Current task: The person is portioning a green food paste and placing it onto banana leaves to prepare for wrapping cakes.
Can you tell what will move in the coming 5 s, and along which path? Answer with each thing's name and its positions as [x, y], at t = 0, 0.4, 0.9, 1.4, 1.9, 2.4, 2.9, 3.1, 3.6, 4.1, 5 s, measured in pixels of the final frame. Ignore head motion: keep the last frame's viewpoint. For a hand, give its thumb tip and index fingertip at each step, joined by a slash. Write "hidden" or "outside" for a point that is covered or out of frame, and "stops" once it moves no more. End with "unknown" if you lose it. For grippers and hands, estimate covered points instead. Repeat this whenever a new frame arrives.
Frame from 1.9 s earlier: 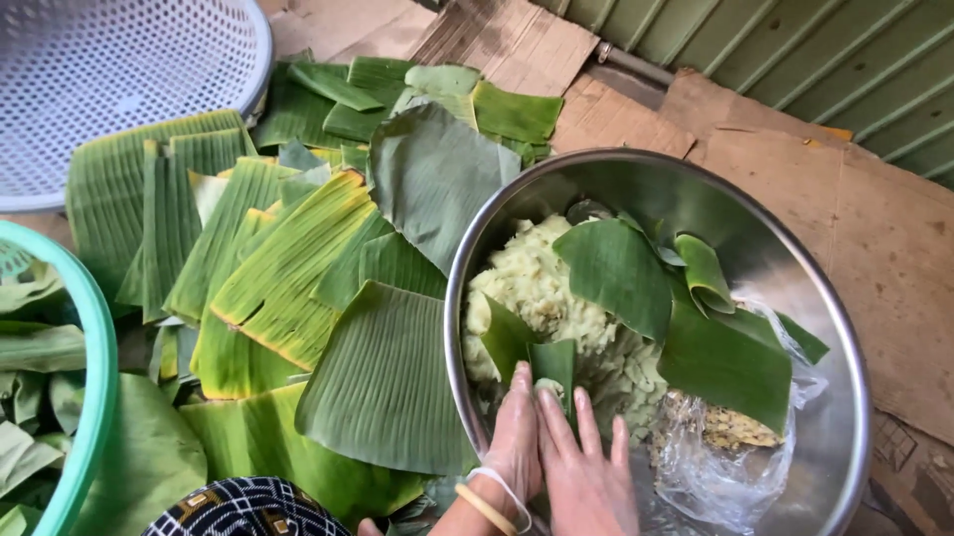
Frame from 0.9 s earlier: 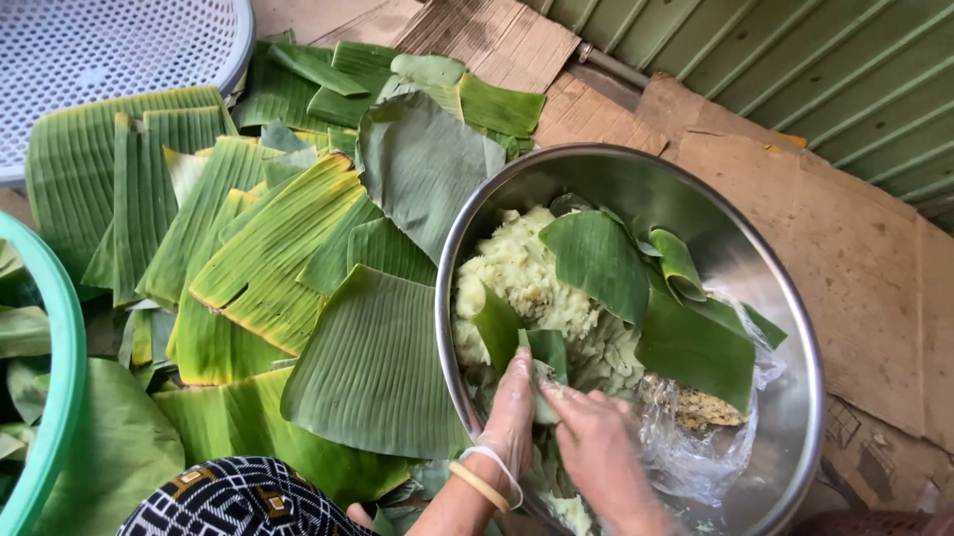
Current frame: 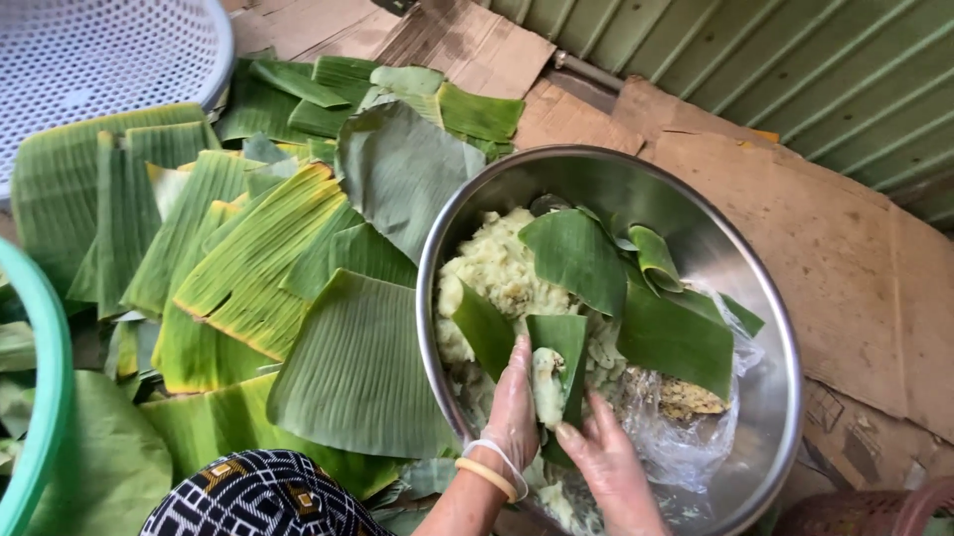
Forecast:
banana leaf wrapper: [559, 372] [587, 382] [552, 376] [560, 384] [549, 388] [578, 388] [555, 434] [530, 412] [543, 425] outside hidden
pale green dough portion: [547, 387] [571, 404] [540, 403] [545, 412] [561, 405] [578, 397] hidden hidden hidden hidden hidden
left hand: [520, 333]/[550, 335] [550, 346]/[552, 343] [506, 341]/[535, 351] [526, 347]/[533, 351] [536, 345]/[546, 348] [573, 382]/[563, 343] [545, 348]/[558, 380] [504, 342]/[520, 383] [535, 356]/[541, 393] [234, 442]/[267, 352] [565, 243]/[574, 215]
right hand: [568, 411]/[596, 385] [611, 425]/[591, 369] [571, 457]/[551, 375] [581, 432]/[550, 368] [549, 440]/[551, 440] [558, 405]/[560, 393] [544, 419]/[531, 406] [529, 424]/[541, 403] [536, 440]/[560, 408] [503, 507]/[519, 451] [491, 460]/[519, 490]

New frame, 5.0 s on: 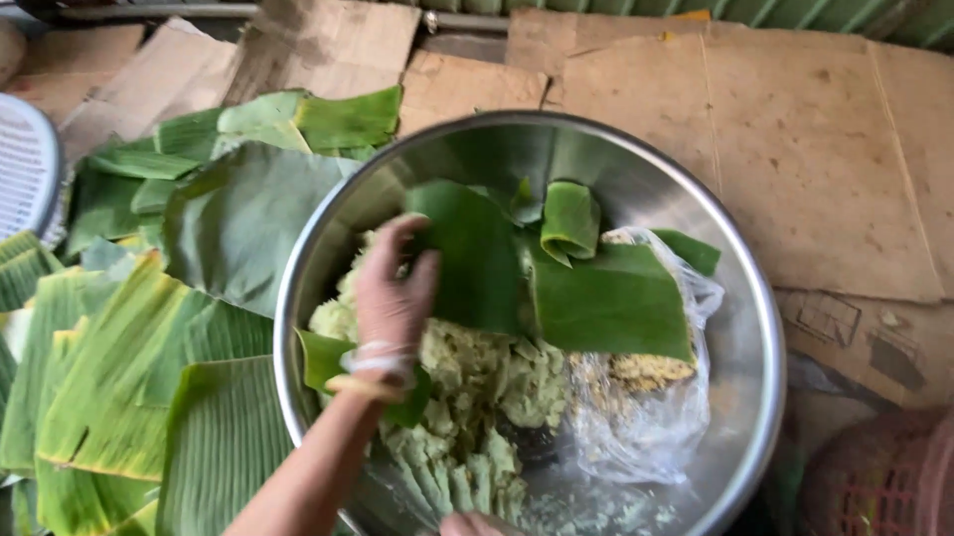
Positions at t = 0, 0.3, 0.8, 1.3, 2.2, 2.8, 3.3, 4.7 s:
banana leaf wrapper: [462, 256] [381, 329] stops
pale green dough portion: hidden hidden hidden [501, 514] [438, 461] [420, 451] [429, 463] [425, 436]
left hand: [426, 260]/[421, 225] [313, 368]/[293, 320] [356, 446]/[371, 423] [357, 446]/[373, 425] [419, 448]/[436, 422] [418, 434]/[445, 404] [401, 421]/[454, 409] [444, 419]/[459, 410]
right hand: [424, 526]/outside [433, 524]/outside [444, 449]/[490, 411] [512, 506]/[488, 474] [448, 463]/[456, 435] [453, 454]/[445, 437] [477, 508]/[471, 499] [584, 445]/[574, 430]

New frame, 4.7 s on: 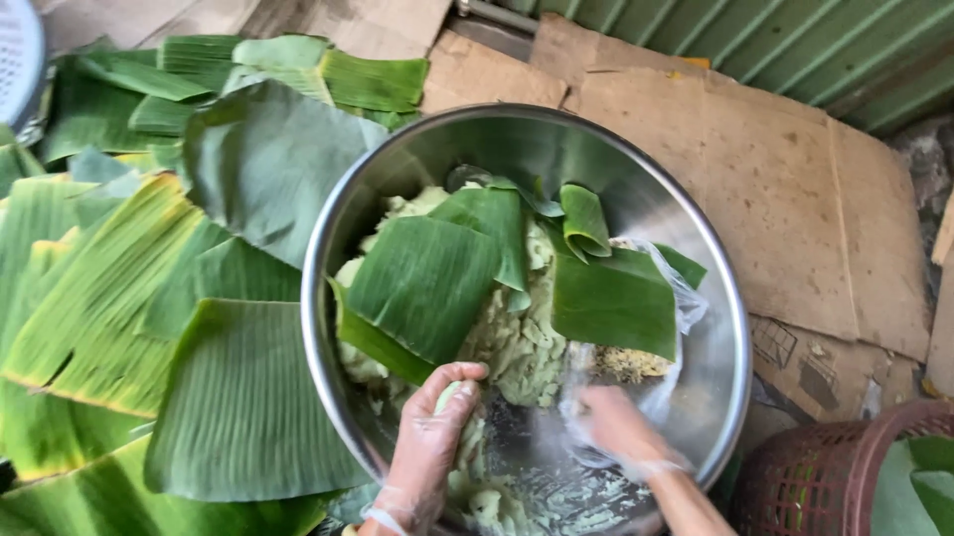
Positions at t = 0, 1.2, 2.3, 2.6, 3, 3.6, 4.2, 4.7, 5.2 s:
pale green dough portion: [450, 398] [471, 383] [452, 395] [500, 408] [468, 412] [480, 402] [455, 436] [430, 432] [446, 441]
left hand: [471, 383]/[485, 377] [461, 372]/[473, 352] [436, 378]/[465, 345] [437, 370]/[477, 343] [439, 373]/[489, 363] [469, 392]/[486, 358] [423, 372]/[471, 354] [422, 374]/[481, 353] [432, 373]/[488, 359]
right hand: [574, 425]/[562, 412] [471, 414]/[465, 391] [451, 417]/[474, 356] [492, 406]/[479, 364] [472, 413]/[497, 340] [481, 410]/[489, 364] [438, 465]/[431, 401] [431, 449]/[428, 386] [438, 430]/[452, 391]

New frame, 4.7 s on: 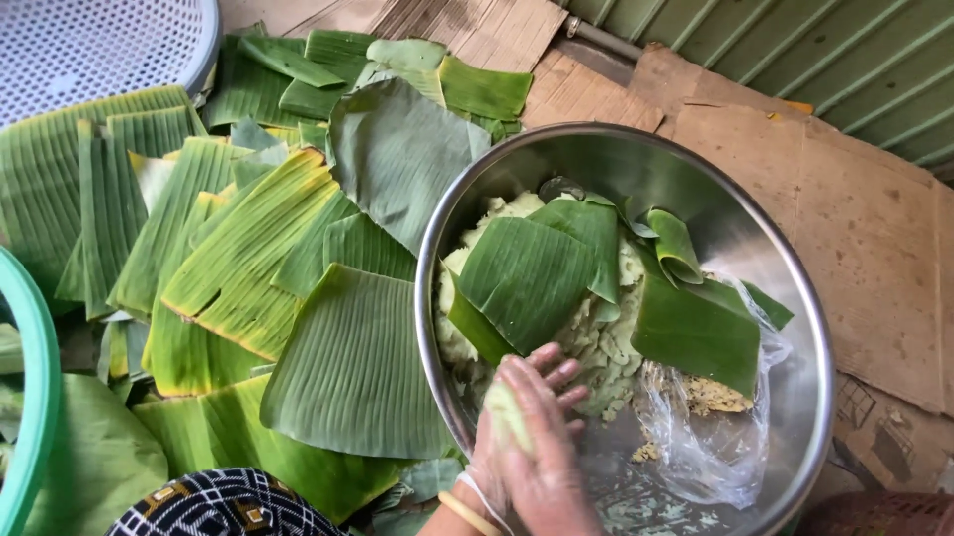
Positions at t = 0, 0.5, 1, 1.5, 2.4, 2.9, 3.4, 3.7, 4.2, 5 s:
banana leaf wrapper: [526, 280] [526, 280] [523, 284] [568, 336] [578, 353] [720, 473] [604, 421] [575, 422] [570, 399] [572, 430]
pale green dough portion: [508, 417] [520, 429] [552, 479] [590, 471] [587, 457] [608, 447] [626, 438] [632, 442] [548, 429] [548, 438]
left hand: [505, 363]/[560, 353] [513, 364]/[565, 360] [506, 367]/[511, 338] [581, 430]/[593, 394] [556, 375]/[558, 341] [658, 490]/[640, 502] [592, 406]/[620, 394] [563, 394]/[580, 390] [523, 370]/[557, 374] [545, 373]/[586, 374]
right hand: [510, 432]/[516, 373] [524, 415]/[530, 384] [539, 478]/[539, 451] [569, 449]/[567, 429] [586, 434]/[599, 398] [582, 443]/[621, 387] [612, 448]/[631, 395] [612, 436]/[620, 396] [566, 443]/[565, 384] [585, 444]/[613, 377]

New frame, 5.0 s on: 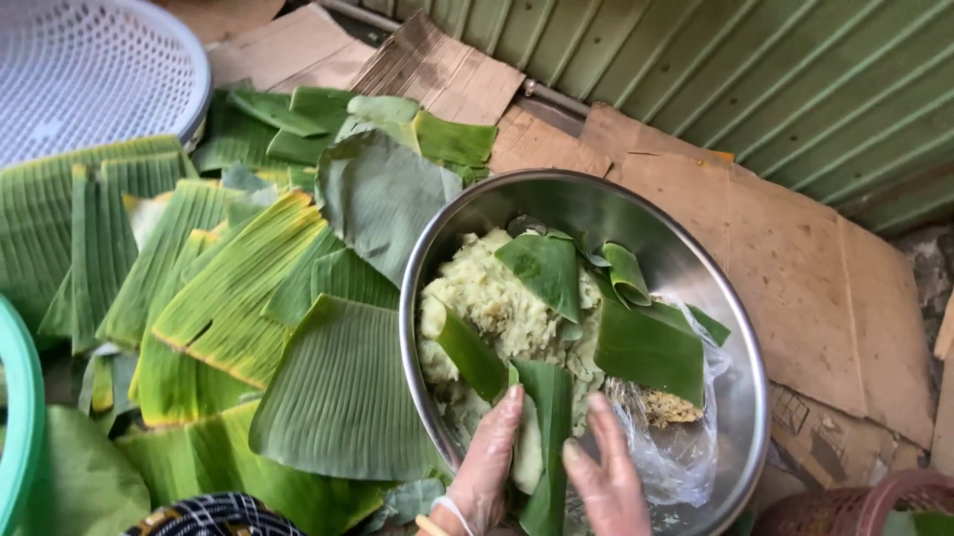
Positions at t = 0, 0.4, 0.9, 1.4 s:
banana leaf wrapper: [547, 439] [538, 415] [525, 448] [540, 456]
left hand: [520, 386]/[557, 388] [521, 383]/[535, 382] [519, 391]/[538, 404] [526, 401]/[538, 410]
right hand: [558, 448]/[580, 390] [519, 447]/[532, 428] [527, 443]/[520, 470] [544, 466]/[541, 445]

